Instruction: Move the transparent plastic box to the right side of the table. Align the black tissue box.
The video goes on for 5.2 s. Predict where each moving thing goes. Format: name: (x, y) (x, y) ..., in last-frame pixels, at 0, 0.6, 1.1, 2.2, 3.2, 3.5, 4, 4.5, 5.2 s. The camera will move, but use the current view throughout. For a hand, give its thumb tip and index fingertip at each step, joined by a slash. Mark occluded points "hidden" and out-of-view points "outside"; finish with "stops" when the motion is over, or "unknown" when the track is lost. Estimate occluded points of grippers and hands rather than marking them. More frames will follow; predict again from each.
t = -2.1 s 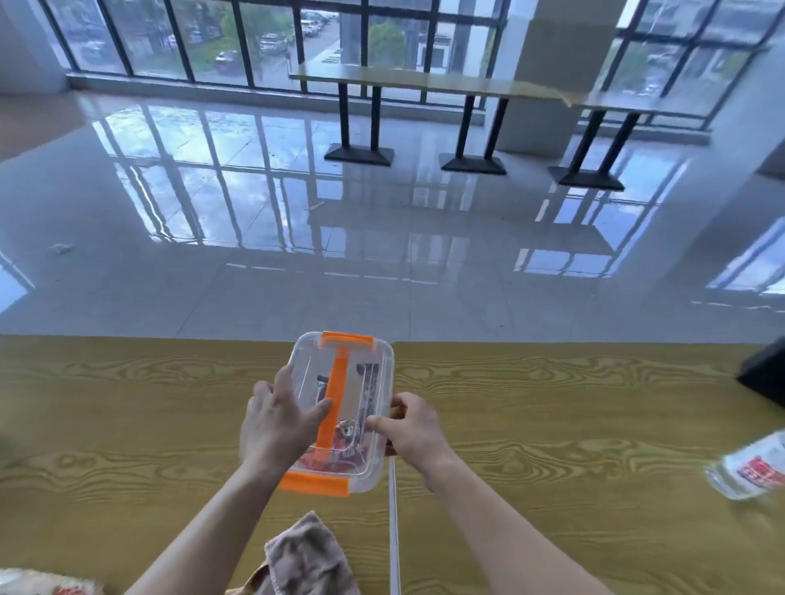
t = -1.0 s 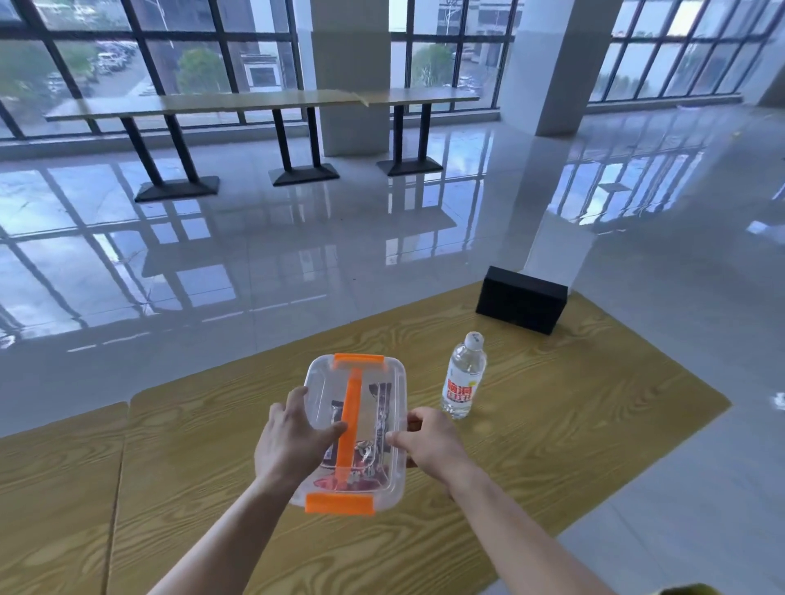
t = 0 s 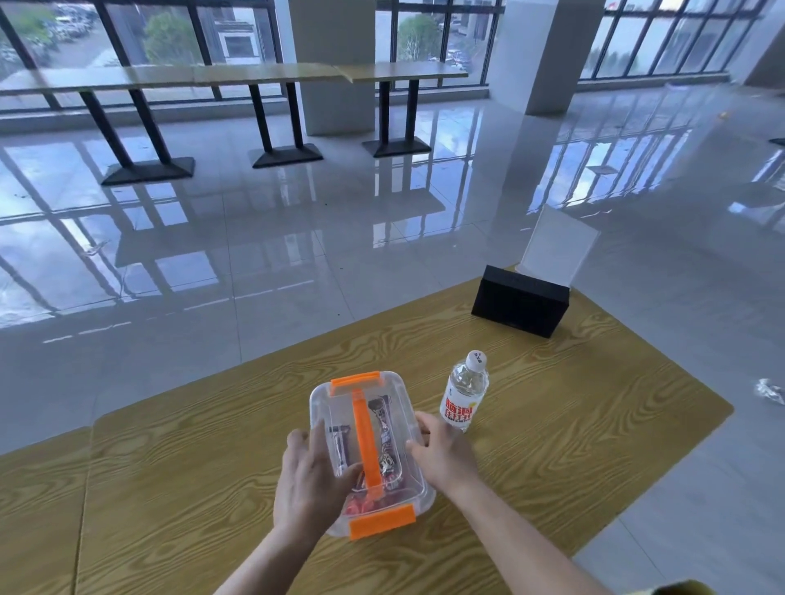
transparent plastic box with orange handle: (367, 454) (371, 449) (373, 443) (402, 440) (382, 418) stops
left hand: (362, 468)/(324, 419) (391, 492)/(366, 432) (398, 485)/(370, 418) (437, 483)/(401, 417) (418, 434)/(399, 378) (441, 432)/(421, 377) (571, 487)/(527, 433) (646, 426)/(610, 375) (603, 317)/(577, 285)
right hand: (407, 442)/(406, 428) (420, 446)/(412, 413) (425, 437)/(418, 404) (458, 442)/(460, 415) (484, 425)/(492, 394) (509, 419)/(526, 379) (607, 436)/(612, 390) (664, 396)/(667, 353) (620, 302)/(621, 277)

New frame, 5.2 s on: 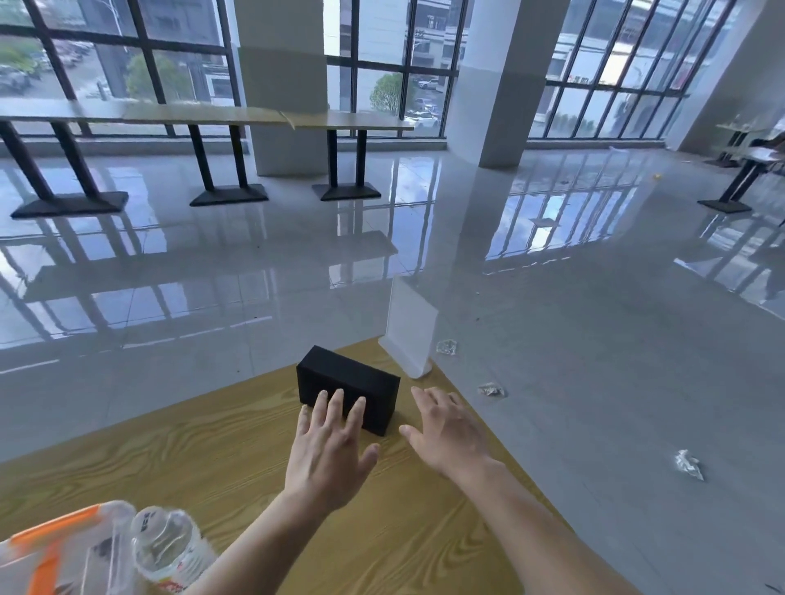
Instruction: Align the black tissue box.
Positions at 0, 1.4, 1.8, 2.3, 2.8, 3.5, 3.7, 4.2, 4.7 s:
black tissue box: (348, 386) (341, 393) (356, 401) (355, 403) (353, 409) (361, 406) (361, 403) (359, 385) (358, 384)
left hand: (377, 441)/(359, 392) (360, 385)/(323, 367) (358, 400)/(330, 377) (360, 408)/(333, 412) (336, 407)/(315, 402) (354, 434)/(325, 395) (358, 426)/(334, 390) (356, 406)/(330, 376) (353, 401)/(314, 377)
right hand: (402, 420)/(415, 382) (379, 403)/(380, 395) (393, 411)/(397, 396) (382, 370)/(383, 353) (379, 374)/(382, 359) (401, 395)/(408, 385) (400, 395)/(406, 381) (398, 376)/(406, 362) (398, 377)/(405, 363)

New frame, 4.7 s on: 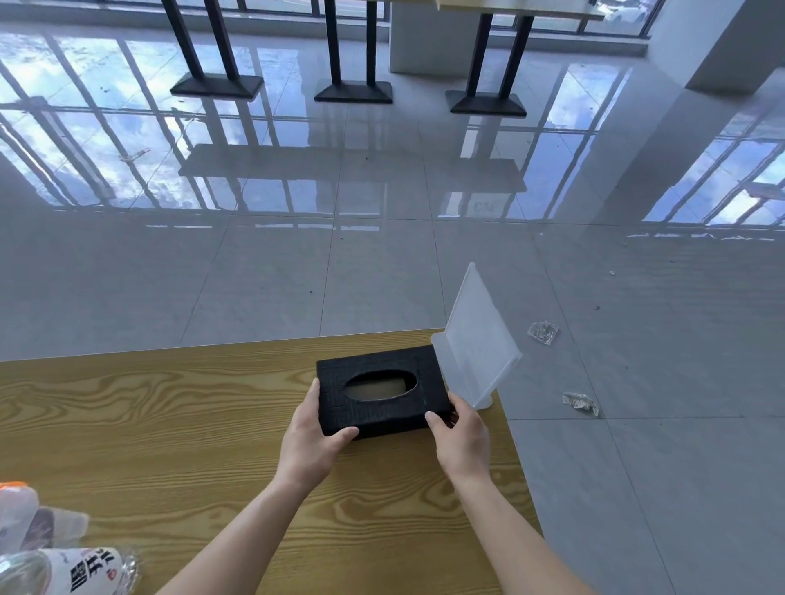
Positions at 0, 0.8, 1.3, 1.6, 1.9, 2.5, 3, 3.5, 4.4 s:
right hand: (430, 414)/(450, 392) (432, 409)/(449, 392) (433, 408)/(451, 390) (434, 407)/(454, 386) (433, 408)/(452, 387) (433, 407)/(453, 388) (429, 408)/(449, 391) (444, 413)/(455, 401) (494, 388)/(499, 384)

